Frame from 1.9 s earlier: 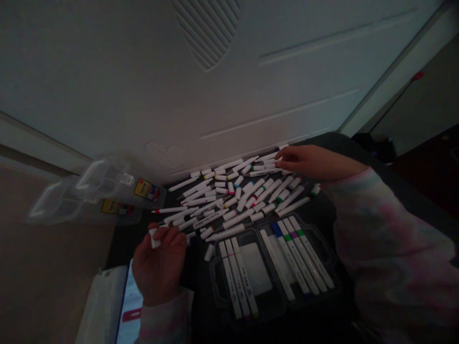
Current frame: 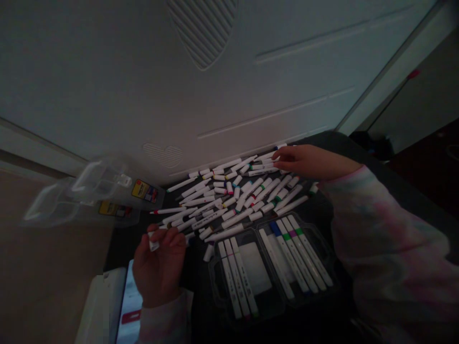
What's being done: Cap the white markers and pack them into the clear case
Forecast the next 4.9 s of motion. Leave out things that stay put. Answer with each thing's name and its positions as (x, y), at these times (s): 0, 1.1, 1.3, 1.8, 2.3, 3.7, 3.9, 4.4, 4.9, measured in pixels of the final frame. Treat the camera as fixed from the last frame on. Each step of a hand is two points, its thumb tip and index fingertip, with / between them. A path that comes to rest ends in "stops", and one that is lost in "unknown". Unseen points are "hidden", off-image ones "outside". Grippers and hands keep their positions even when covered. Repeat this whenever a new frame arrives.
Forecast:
white marker cap with green end: (153, 241) (153, 241) (153, 241) (154, 241) (158, 236) (225, 241) (226, 241) stops
left hand: (147, 239)/(148, 233) (146, 239)/(149, 232) (146, 239)/(149, 232) (147, 239)/(150, 232) (153, 235)/(150, 228) (230, 246)/(223, 228) (230, 245)/(227, 228) (231, 243)/(229, 238) (232, 244)/(228, 237)
right hand: (275, 164)/(272, 162) (275, 164)/(273, 161) (275, 164)/(272, 162) (275, 164)/(273, 162) (275, 164)/(272, 161) (234, 252)/(226, 242) (233, 248)/(225, 240) (234, 247)/(229, 242) (233, 250)/(224, 246)

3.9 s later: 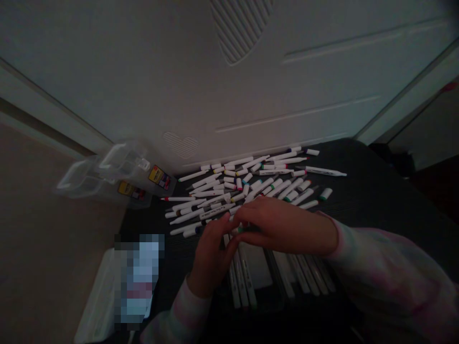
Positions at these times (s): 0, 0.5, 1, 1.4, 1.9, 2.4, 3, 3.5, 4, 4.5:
white marker cap with green end: (234, 231) (234, 234) (235, 235) (237, 235) (268, 187) (294, 163) (301, 159) (301, 160) stops
left hand: (236, 237)/(236, 219) (238, 234)/(236, 230) (239, 235)/(236, 228) (243, 236)/(237, 233) (215, 218)/(218, 212) (218, 219)/(220, 212) (218, 220)/(220, 214) (222, 223)/(223, 219) (228, 234)/(234, 234) (228, 234)/(234, 235)
right hand: (241, 238)/(233, 230) (241, 237)/(237, 233) (241, 240)/(232, 236) (241, 241)/(236, 237) (269, 193)/(268, 188) (292, 170)/(293, 167) (298, 165)/(300, 164) (296, 167)/(299, 165) stops

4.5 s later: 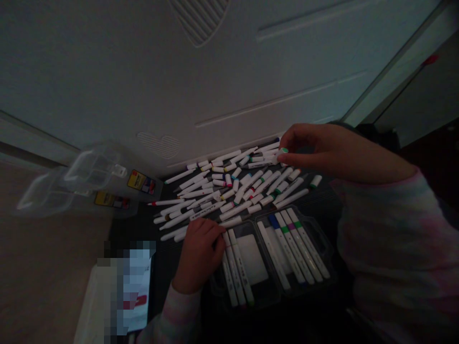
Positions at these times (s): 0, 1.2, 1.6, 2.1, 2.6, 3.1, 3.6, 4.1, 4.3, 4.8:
white marker cap with green end: (283, 152) (281, 153) (281, 152) (281, 153) (281, 152) (287, 149) (295, 144) (296, 139) (300, 140) (301, 134)
white marker with green tip: (179, 176) (179, 176) (179, 176) (179, 176) (179, 176) (184, 171) (191, 165) (200, 156) (219, 160) (218, 160)
left hand: (220, 234)/(226, 234) (221, 234)/(225, 235) (223, 236)/(229, 234) (225, 236)/(232, 233) (214, 229)/(221, 227) (180, 178)/(178, 176) (185, 176)/(182, 171) (201, 164)/(204, 163) (223, 166)/(227, 159) (226, 156)/(231, 147)
right hand: (279, 159)/(282, 156) (276, 160)/(281, 158) (277, 160)/(279, 157) (277, 160)/(280, 158) (277, 159)/(281, 157) (284, 155)/(286, 156) (294, 148)/(292, 149) (294, 143)/(293, 145) (299, 143)/(296, 144) (301, 135)/(298, 130)

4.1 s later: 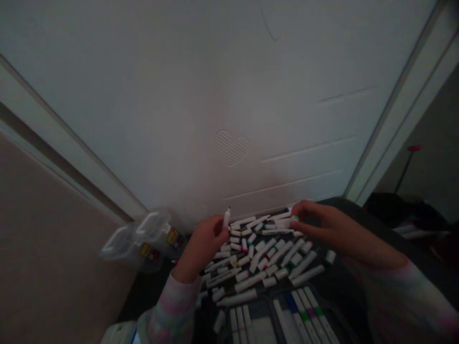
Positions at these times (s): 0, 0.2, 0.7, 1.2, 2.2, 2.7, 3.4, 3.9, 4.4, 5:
white marker cap with green end: (293, 220) (292, 223) (285, 223) (270, 229) (299, 274) (252, 234) (255, 236) (228, 224) stops
white marker with green tip: (226, 222) (240, 229) (240, 232) (249, 234) (272, 245) (289, 215) (273, 234) (272, 238) (269, 239) (265, 236)
left hand: (226, 229)/(228, 227) (243, 234)/(245, 228) (245, 230)/(248, 224) (263, 230)/(267, 239) (288, 267)/(293, 283) (252, 234)/(253, 242) (264, 244)/(267, 242) (237, 231)/(238, 227) (230, 227)/(226, 214) (229, 225)/(226, 213)
right hand: (290, 223)/(292, 223) (289, 226)/(291, 224) (284, 225)/(284, 220) (268, 232)/(269, 225) (278, 217)/(271, 220) (289, 199)/(283, 204) (268, 217)/(265, 224) (272, 232)/(257, 225) (268, 235)/(252, 228) (261, 238)/(251, 237)

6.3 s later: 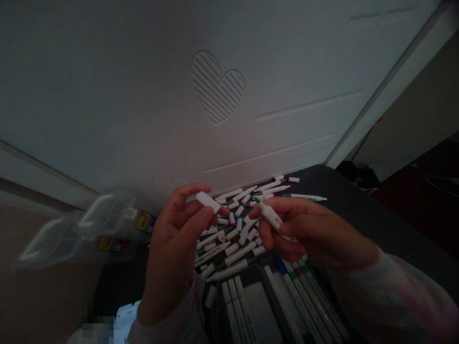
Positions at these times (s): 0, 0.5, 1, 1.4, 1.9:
white marker with green tip: (273, 220) (278, 225) stops
right hand: (279, 235)/(254, 221) (287, 246)/(253, 222) (287, 247)/(254, 223) (290, 252)/(254, 225) (276, 230)/(245, 205)

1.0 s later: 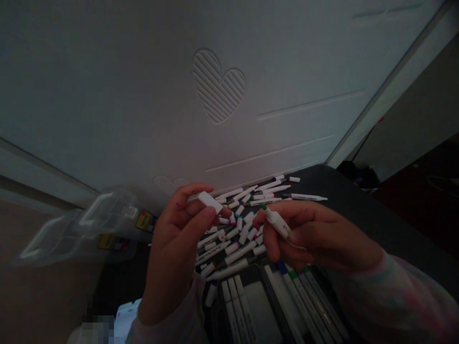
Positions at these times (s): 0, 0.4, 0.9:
right hand: (288, 247)/(255, 223) (291, 252)/(255, 225) (277, 230)/(246, 205)

